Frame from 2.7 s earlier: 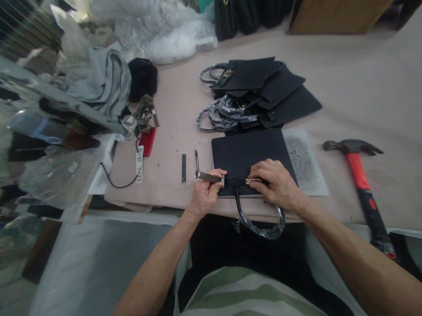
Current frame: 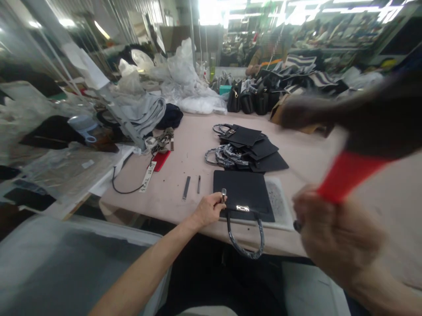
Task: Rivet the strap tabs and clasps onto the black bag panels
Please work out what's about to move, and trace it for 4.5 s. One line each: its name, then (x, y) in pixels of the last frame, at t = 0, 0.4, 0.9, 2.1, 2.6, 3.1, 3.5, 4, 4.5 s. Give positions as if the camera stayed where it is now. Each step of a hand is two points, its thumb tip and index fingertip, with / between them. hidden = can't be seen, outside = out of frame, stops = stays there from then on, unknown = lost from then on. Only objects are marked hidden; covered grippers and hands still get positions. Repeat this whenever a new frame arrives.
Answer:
claw hammer with red and black handle: (333, 191) (290, 204) (303, 215) (303, 215) (303, 215) (303, 215) (303, 215) (303, 215) (298, 220)
two-pronged metal punch: (224, 196) (225, 198) (228, 202) (259, 194) (261, 194) (262, 195) (266, 201) (270, 203) (273, 204)
left hand: (224, 205)/(227, 204) (223, 205)/(227, 203) (226, 208)/(228, 206) (258, 206)/(258, 201) (260, 206)/(261, 202) (260, 206)/(261, 204) (262, 209)/(265, 207) (264, 210)/(267, 209) (264, 212)/(269, 212)
right hand: (289, 199)/(286, 210) (287, 205)/(292, 219) (275, 216)/(273, 208) (262, 221)/(267, 209) (261, 220)/(267, 209) (265, 222)/(267, 210) (273, 224)/(265, 219) (279, 225)/(273, 218) (296, 237)/(298, 233)

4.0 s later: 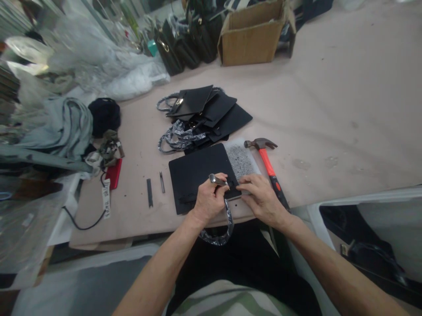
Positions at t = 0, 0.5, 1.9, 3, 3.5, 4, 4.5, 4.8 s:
claw hammer with red and black handle: (270, 170) (269, 174) hidden (288, 166) stops
two-pronged metal punch: (218, 181) (225, 176) (227, 174) (184, 166) (124, 199) (126, 204) stops
left hand: (225, 185)/(228, 182) (227, 186)/(231, 184) (227, 186)/(232, 185) (196, 170)/(200, 169) (127, 205)/(126, 211) (184, 202)/(188, 201) (175, 208)/(186, 210) (177, 210)/(187, 208)
right hand: (245, 193)/(238, 188) (270, 193)/(272, 187) unknown

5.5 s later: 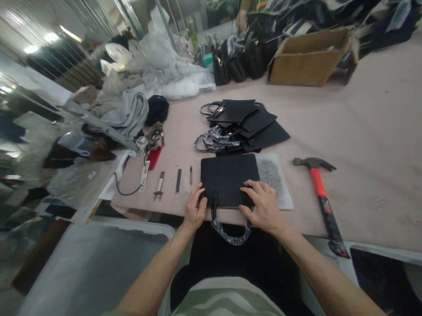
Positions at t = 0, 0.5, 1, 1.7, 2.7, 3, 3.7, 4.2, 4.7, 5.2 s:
flat dark metal chisel punch: (178, 181) (178, 181) (178, 181) (178, 175) (201, 177) (213, 179) (217, 187) (220, 187) (211, 181) (210, 181)
left hand: (204, 198)/(206, 189) (205, 200)/(206, 189) (207, 206)/(209, 192) (181, 178)/(180, 177) (206, 179)/(203, 176) (219, 183)/(214, 175) (223, 190)/(223, 187) (224, 191)/(226, 190) (219, 184)/(215, 181) (218, 183)/(213, 179)

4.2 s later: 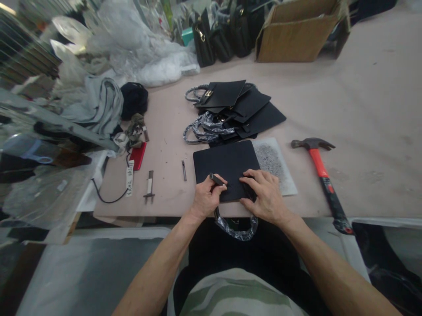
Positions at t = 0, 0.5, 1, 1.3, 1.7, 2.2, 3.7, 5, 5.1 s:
claw hammer with red and black handle: (323, 174) (323, 174) (323, 174) (323, 174) (323, 174) (323, 174) (323, 174) (325, 184) (325, 185)
flat dark metal chisel punch: (218, 181) (208, 176) (207, 176) (209, 176) (214, 178) (216, 180) (216, 182) (223, 181) (223, 183)
left hand: (223, 185)/(226, 183) (218, 179)/(212, 175) (217, 178)/(210, 174) (221, 180)/(219, 178) (224, 183)/(223, 180) (225, 184)/(225, 182) (224, 185)/(226, 184) (226, 188)/(228, 186) (226, 187)/(228, 187)

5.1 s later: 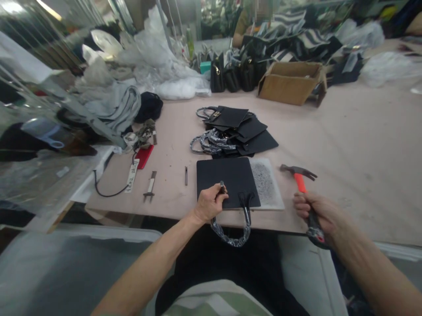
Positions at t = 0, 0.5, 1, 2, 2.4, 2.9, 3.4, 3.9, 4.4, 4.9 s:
claw hammer with red and black handle: (305, 198) (271, 200) (284, 198) (299, 196) (299, 196) (299, 196) (299, 196) (298, 197) (319, 184) (278, 211)
flat dark metal chisel punch: (223, 189) (222, 188) (224, 187) (226, 190) (222, 185) (226, 184) (230, 185) (232, 187) (232, 188) (230, 192)
right hand: (292, 190)/(300, 195) (271, 206)/(283, 218) unknown

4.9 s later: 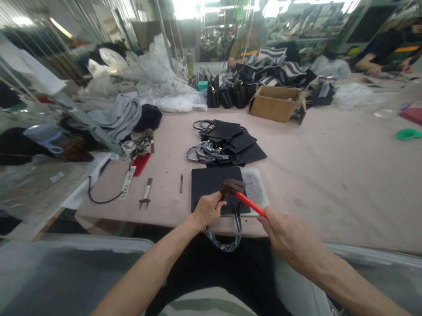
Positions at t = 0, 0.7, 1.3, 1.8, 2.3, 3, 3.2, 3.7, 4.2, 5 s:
claw hammer with red and black handle: (262, 213) (294, 200) (288, 207) stops
flat dark metal chisel punch: (222, 197) (224, 196) (217, 186) (170, 183) (168, 185) (166, 188) stops
thin round metal punch: (181, 183) (181, 183) (181, 183) (181, 183) (184, 179) (208, 198) (213, 196) (224, 196) (218, 188) (216, 193)
left hand: (223, 201)/(226, 200) (224, 201)/(226, 200) (220, 188)/(218, 188) (168, 185)/(167, 184) (184, 182)/(183, 184) (212, 200)/(213, 200) (218, 200)/(219, 198) (228, 198)/(229, 197) (222, 185)/(220, 187) (218, 193)/(219, 195)
right hand: (272, 209)/(278, 222) (290, 198)/(293, 212) (228, 207)/(228, 192) stops

